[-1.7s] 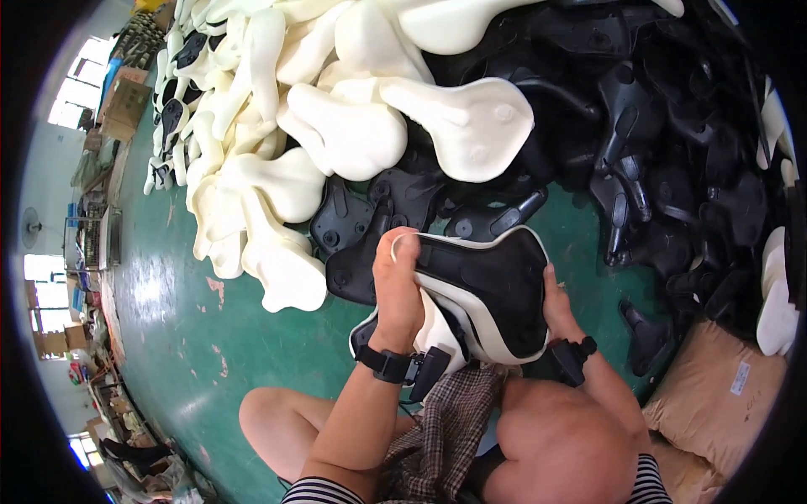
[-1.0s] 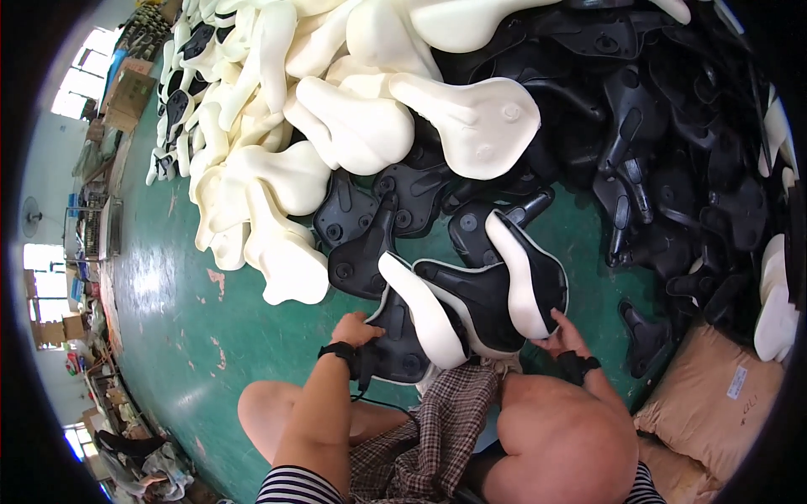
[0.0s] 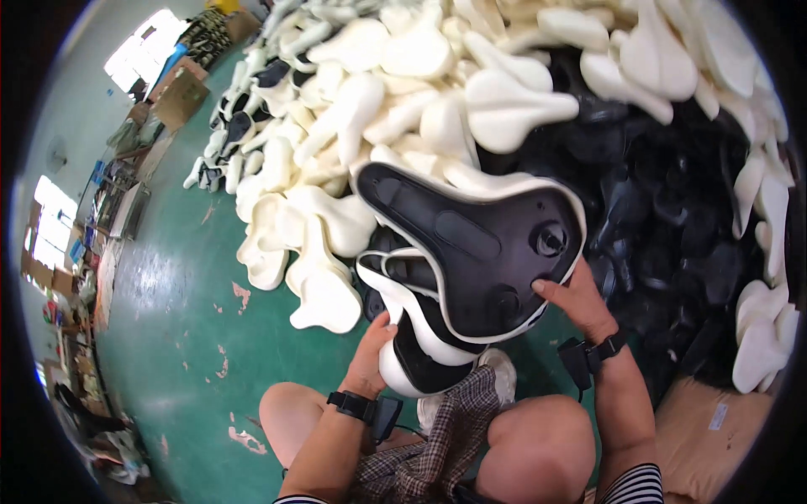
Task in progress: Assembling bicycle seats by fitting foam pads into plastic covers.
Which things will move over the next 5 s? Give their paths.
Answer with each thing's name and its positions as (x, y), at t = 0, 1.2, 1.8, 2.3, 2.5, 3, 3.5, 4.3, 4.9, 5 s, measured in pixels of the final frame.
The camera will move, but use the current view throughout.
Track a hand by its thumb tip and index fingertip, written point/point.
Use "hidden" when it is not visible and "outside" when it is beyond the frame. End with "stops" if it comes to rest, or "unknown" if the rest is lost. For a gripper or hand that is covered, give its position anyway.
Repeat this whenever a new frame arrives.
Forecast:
black seat shell with white foam pad: (485, 252) (106, 103) hidden hidden hidden hidden hidden hidden hidden hidden
stack of padded black and white seats: (422, 328) (86, 204) hidden hidden hidden hidden hidden hidden hidden hidden
white foam seat pad: (504, 207) (504, 207) (504, 207) (504, 207) (497, 209) (437, 252) (464, 315) (483, 241) (491, 284) (490, 282)
black plastic seat shell: (500, 291) (500, 291) (500, 291) (500, 291) (501, 291) (528, 287) (522, 304) (517, 277) (508, 269) (507, 268)
left hand: (394, 326)/(404, 309) (130, 245)/(160, 208) (317, 254)/(322, 255) (426, 229)/(424, 230) (481, 229)/(476, 228) (395, 254)/(398, 254) (442, 304)/(438, 306) (457, 276)/(472, 283) (455, 275)/(466, 275) (456, 276)/(466, 275)
right hand: (533, 288)/(543, 236) (131, 72)/outside (568, 306)/(566, 308) (510, 308)/(520, 309) (485, 328)/(494, 299) (520, 310)/(516, 299) (533, 324)/(546, 318) (550, 287)/(546, 277) (536, 283)/(544, 267) (537, 285)/(541, 276)

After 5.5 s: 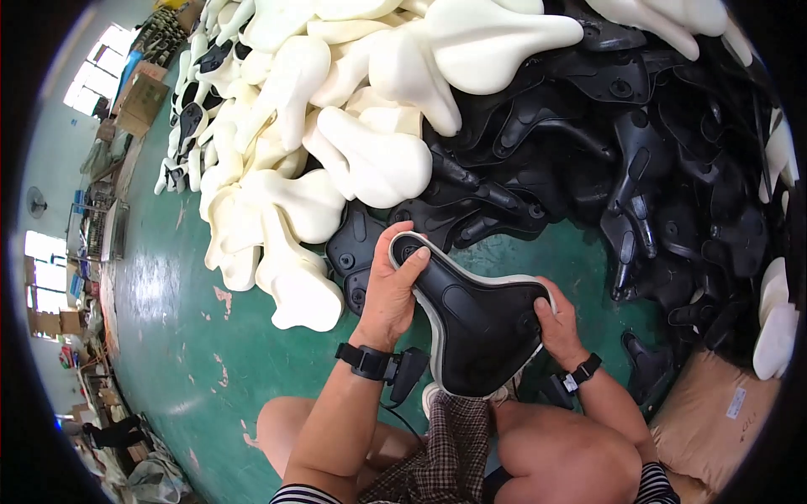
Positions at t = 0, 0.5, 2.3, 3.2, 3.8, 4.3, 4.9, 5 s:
white foam seat pad: (477, 321) (467, 342) (397, 311) stops
black plastic seat shell: (477, 324) (457, 344) (401, 313) stops
white foam seat pad: (299, 287) (299, 287) (386, 256) (423, 234) (461, 322) (451, 336) (458, 349) (446, 350)
black plastic seat shell: hidden (662, 277) (521, 256) (459, 277) (460, 325) (450, 336) (458, 349) (446, 350)
left hand: (425, 251)/(409, 223) (416, 276)/(412, 263) (358, 273)/(357, 270) (397, 269)/(420, 263) (423, 255)/(408, 225) (416, 277)/(408, 259) (362, 302)/(353, 300) (346, 292)/(340, 290)
right hand: (537, 300)/(532, 279) (539, 318)/(535, 311) (555, 266)/(556, 257) (512, 252)/(518, 233) (513, 309)/(515, 285) (492, 327)/(495, 304) (492, 351)/(497, 324) (487, 353)/(491, 325)

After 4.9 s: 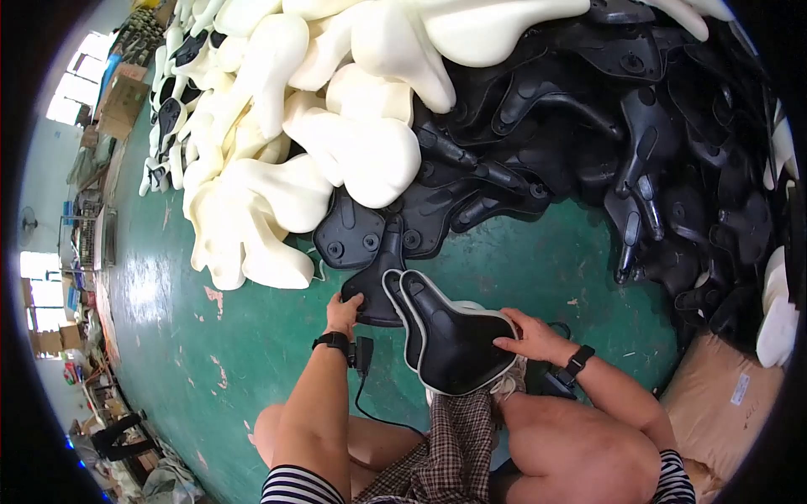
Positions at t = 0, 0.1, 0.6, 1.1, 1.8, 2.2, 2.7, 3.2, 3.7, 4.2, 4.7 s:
white foam seat pad: (456, 343) (444, 345) (436, 332) stops
black plastic seat shell: (456, 343) (444, 345) (436, 332) stops
black plastic seat shell: (375, 287) (352, 285) (487, 208) hidden hidden hidden hidden hidden hidden hidden hidden
white foam seat pad: (775, 334) (775, 334) (775, 334) (775, 334) (775, 334) (765, 296) (594, 135) (511, 234) stops
left hand: (351, 294)/(342, 292) (333, 286)/(326, 284) (378, 201)/(364, 178) (415, 389)/(408, 361) (317, 362)/(317, 345) (451, 411)/(435, 389) (488, 387)/(472, 365) (469, 357)/(461, 342) (419, 330)/(406, 309) outside outside
right hand: (492, 343)/(496, 312) (487, 345)/(490, 314) (530, 320)/(528, 308) (522, 415)/(519, 410) (701, 372)/(702, 367) (762, 321)/(770, 323) (650, 316)/(650, 301) (518, 444)/(533, 428) (635, 295)/(625, 289) (654, 431)/(660, 410) (571, 403)/(570, 399)

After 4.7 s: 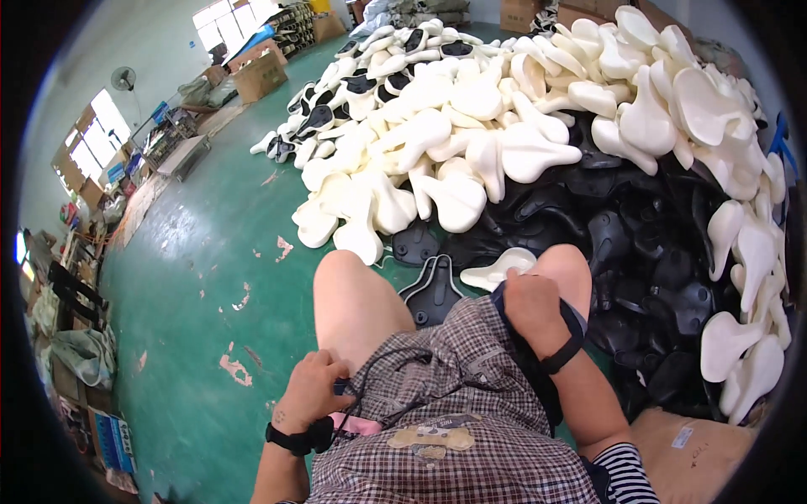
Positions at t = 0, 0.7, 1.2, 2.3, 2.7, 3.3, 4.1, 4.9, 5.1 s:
white foam seat pad: (504, 270) (504, 270) (504, 270) (487, 281) (465, 279) (438, 298) (428, 267) (441, 208) (459, 225)
black plastic seat shell: hidden hidden hidden hidden hidden hidden (516, 286) (457, 221) (459, 225)
left hand: (347, 397)/(344, 376) (347, 357)/(352, 349) (419, 323)/(416, 305) (327, 313)/(328, 312) (345, 387)/(343, 379) (312, 306)/(313, 289) (408, 264)/(408, 262) (434, 218)/(443, 221) (432, 222)/(438, 223)
right hand: (513, 288)/(514, 289) (438, 362)/(429, 360) (502, 256)/(495, 244) (499, 265)/(498, 259) (484, 260)/(485, 256) (466, 281)/(469, 287) (544, 276)/(543, 269) (480, 216)/(484, 210) (487, 226)/(491, 227)

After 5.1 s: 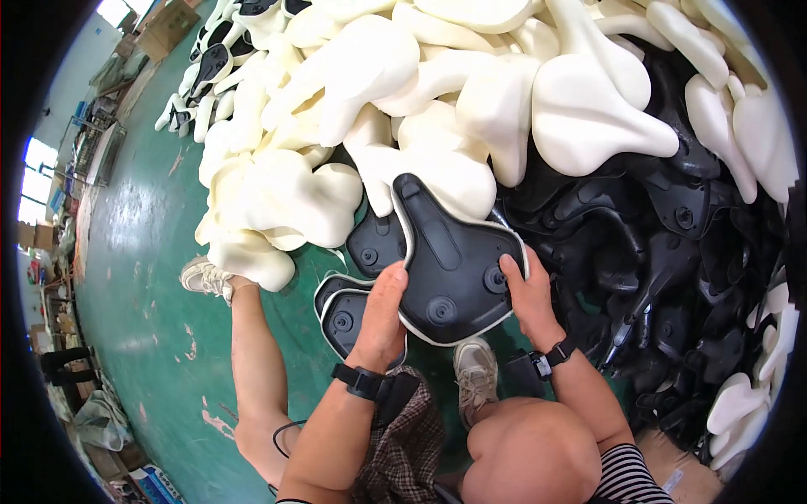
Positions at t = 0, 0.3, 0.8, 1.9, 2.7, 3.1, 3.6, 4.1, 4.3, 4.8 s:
white foam seat pad: (454, 271) (458, 320) (472, 335) (454, 339) (452, 375) stops
black plastic seat shell: (454, 271) (458, 321) (471, 334) (454, 338) (452, 375) stops
white foam seat pad: (441, 176) (441, 176) (441, 176) (441, 176) (459, 207) (425, 288) (402, 238) (450, 285) (449, 313) (449, 337)
black plastic seat shell: hidden hidden hidden (581, 324) (570, 333) (609, 278) (446, 288) (449, 286) (449, 314) (449, 337)
left hand: (399, 269)/(411, 255) (399, 257)/(384, 232) (428, 274)/(414, 255) (423, 303)/(423, 294) (417, 184)/(415, 190) (379, 290)/(380, 281) (394, 280)/(411, 266) (394, 278)/(408, 267) (383, 265)/(367, 244) (396, 266)/(385, 255)
right hand: (503, 258)/(506, 244) (506, 304)/(513, 278) (516, 326)/(520, 300) (495, 305)/(487, 298) (585, 335)/(584, 331) (641, 284)/(649, 263) (486, 268)/(476, 252) (493, 275)/(498, 255) (501, 300)/(504, 272) (504, 325)/(503, 293)

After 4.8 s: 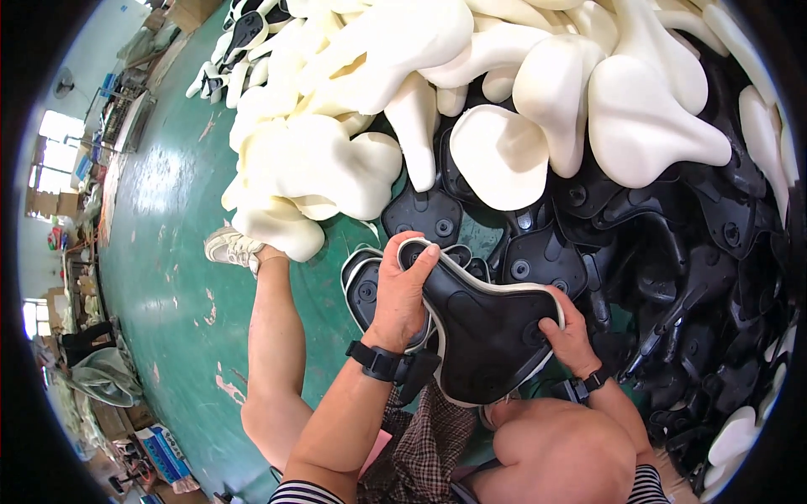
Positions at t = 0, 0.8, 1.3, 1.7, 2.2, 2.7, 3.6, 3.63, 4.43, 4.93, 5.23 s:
white foam seat pad: (485, 330) (493, 290) (471, 358) (475, 376) stops
black plastic seat shell: (485, 330) (494, 290) (472, 358) (475, 376) stops
white foam seat pad: (499, 155) (499, 155) (499, 155) (466, 240) (358, 258) (434, 359) (455, 298) (450, 306) (445, 316) (428, 292) (367, 303)
black plastic seat shell: (542, 261) (542, 261) (542, 261) (544, 265) (545, 268) (470, 274) (453, 301) (446, 310) (437, 320) (431, 293) (369, 303)
left hand: (435, 247)/(425, 234) (430, 255)/(443, 245) (442, 306)/(447, 296) (406, 242)/(391, 217) (296, 266)/(311, 245) (365, 263)/(404, 255) (388, 256)/(382, 229) (385, 248)/(369, 218) (384, 250)/(371, 221) (382, 279)/(386, 265) (358, 281)/(368, 258)
right hand: (540, 321)/(542, 287) (549, 272)/(551, 247) (534, 212)/(528, 214) (511, 267)/(510, 261) (570, 269)/(576, 258) (526, 247)/(513, 230) (515, 275)/(514, 249) (513, 283)/(512, 254) (503, 289)/(502, 259) (478, 300)/(478, 247) (636, 242)/(657, 226)

